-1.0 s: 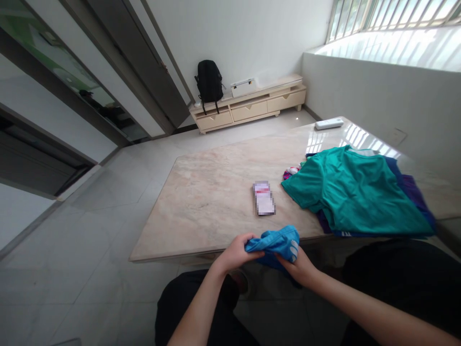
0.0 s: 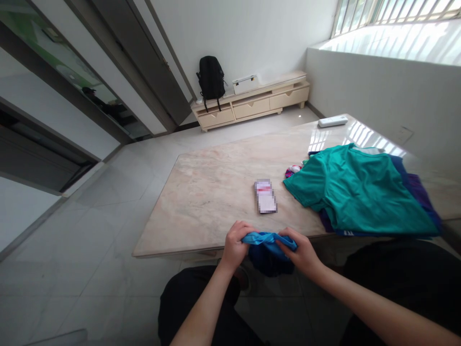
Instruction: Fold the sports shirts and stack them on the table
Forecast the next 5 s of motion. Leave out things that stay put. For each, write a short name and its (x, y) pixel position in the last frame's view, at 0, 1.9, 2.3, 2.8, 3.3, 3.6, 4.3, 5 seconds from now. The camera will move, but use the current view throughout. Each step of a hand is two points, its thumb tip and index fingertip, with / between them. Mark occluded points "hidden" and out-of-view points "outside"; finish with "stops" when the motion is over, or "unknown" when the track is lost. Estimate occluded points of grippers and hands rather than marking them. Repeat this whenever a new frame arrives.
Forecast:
blue sports shirt: (269, 250) outside outside outside outside hidden outside outside
left hand: (256, 233)/(261, 234) outside outside (159, 299)/(178, 290) outside outside outside outside/(359, 301)
right hand: (278, 241)/(278, 239) outside outside outside unknown

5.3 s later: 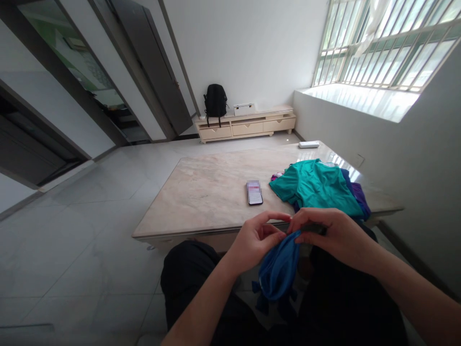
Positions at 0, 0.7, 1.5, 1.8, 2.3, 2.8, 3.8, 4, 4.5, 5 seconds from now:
blue sports shirt: (279, 267) (293, 242) (295, 244) (295, 242) (296, 237) (297, 239) (293, 243) (286, 243) (283, 245) (226, 199)
left hand: (288, 238)/(290, 219) (282, 271)/(280, 252) (280, 270)/(280, 263) (279, 265)/(283, 260) (278, 258)/(282, 253) (280, 255)/(282, 251) (252, 254)/(250, 253) (245, 241)/(243, 242) (225, 243)/(229, 241) (173, 116)/(167, 117)
right hand: (293, 239)/(293, 236) (304, 222)/(307, 217) (308, 216)/(312, 209) (308, 215)/(312, 207) (311, 212)/(315, 206) (310, 214)/(315, 207) (328, 216)/(329, 214) (327, 213)/(329, 211) (326, 226)/(325, 223) (240, 108)/(249, 104)

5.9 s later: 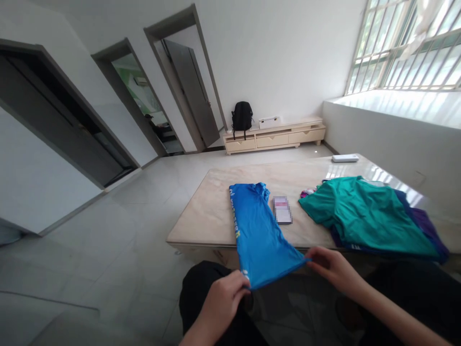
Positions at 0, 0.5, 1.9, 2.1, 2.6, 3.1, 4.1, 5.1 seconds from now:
blue sports shirt: (259, 235) (259, 255) (249, 184) (208, 28) (247, 191) (257, 237) (250, 217) (248, 217)
left hand: (245, 290)/(251, 293) (238, 257)/(238, 260) (184, 80)/(182, 83) outside (228, 219)/(232, 221) (241, 294)/(243, 296) (229, 190)/(229, 187) (236, 244)/(241, 232)
right hand: (305, 261)/(305, 261) (293, 257)/(297, 257) unknown

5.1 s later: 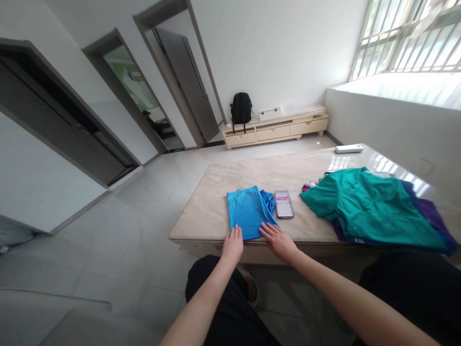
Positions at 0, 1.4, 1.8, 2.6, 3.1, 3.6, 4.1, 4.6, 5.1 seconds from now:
blue sports shirt: (249, 212) (338, 298) (320, 220) (371, 202) (357, 205) (357, 205) (357, 205) (361, 207) (356, 213)
stack of teal and purple shirts: (375, 209) (375, 209) (375, 209) (375, 209) (375, 209) (375, 209) (375, 209) (354, 208) (361, 217)
left hand: (237, 240)/(242, 227) (283, 259)/(286, 256) (307, 171)/(307, 174) (434, 256)/(444, 256) (289, 225)/(292, 226) (269, 225)/(274, 227) (271, 221)/(275, 222) (276, 221)/(281, 223) (282, 242)/(287, 244)
right hand: (268, 242)/(258, 229) (380, 273)/(371, 273) (379, 207)/(376, 206) unknown

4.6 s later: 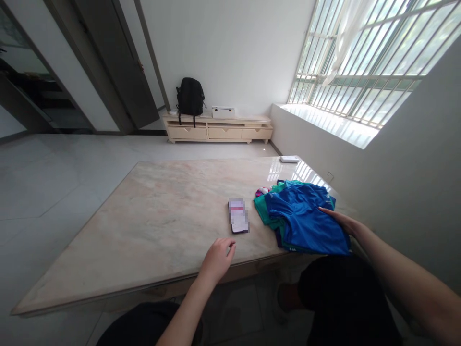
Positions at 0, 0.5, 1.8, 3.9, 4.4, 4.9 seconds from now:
blue sports shirt: (306, 217) (308, 227) (151, 222) (258, 266) (253, 282) (258, 297)
stack of teal and purple shirts: (303, 219) (311, 230) (153, 224) stops
left hand: (233, 245)/(238, 245) (241, 273)/(245, 273) (248, 279)/(247, 278) (271, 272)/(273, 285) (247, 263)/(242, 241) (257, 275)/(254, 276)
right hand: (319, 209)/(316, 218) (329, 219)/(321, 218) (214, 235)/(214, 232) unknown

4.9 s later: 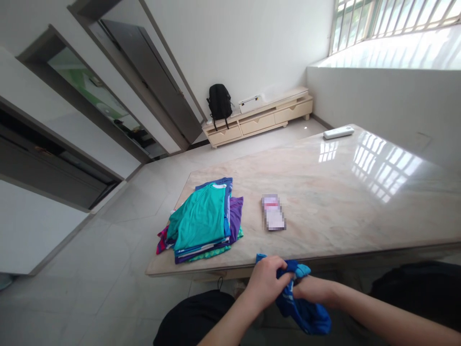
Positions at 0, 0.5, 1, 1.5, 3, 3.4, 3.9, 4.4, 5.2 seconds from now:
blue sports shirt: (301, 298) (285, 274) (263, 293) (275, 270) (294, 259) (293, 256) (296, 254) (302, 269) (374, 341)
left hand: (293, 276)/(289, 276) (273, 264)/(262, 269) (216, 233)/(225, 235) (259, 258)/(254, 264) (258, 253)/(259, 256) (257, 241)/(256, 239) (254, 233)/(256, 229) (227, 238)/(236, 239) (301, 301)/(289, 282)
right hand: (288, 297)/(279, 289) (284, 253)/(276, 262) (307, 289)/(302, 290) (280, 285)/(270, 246) (313, 233)/(309, 229) (315, 221)/(313, 219) (317, 220)/(315, 216) (337, 258)/(325, 247) outside

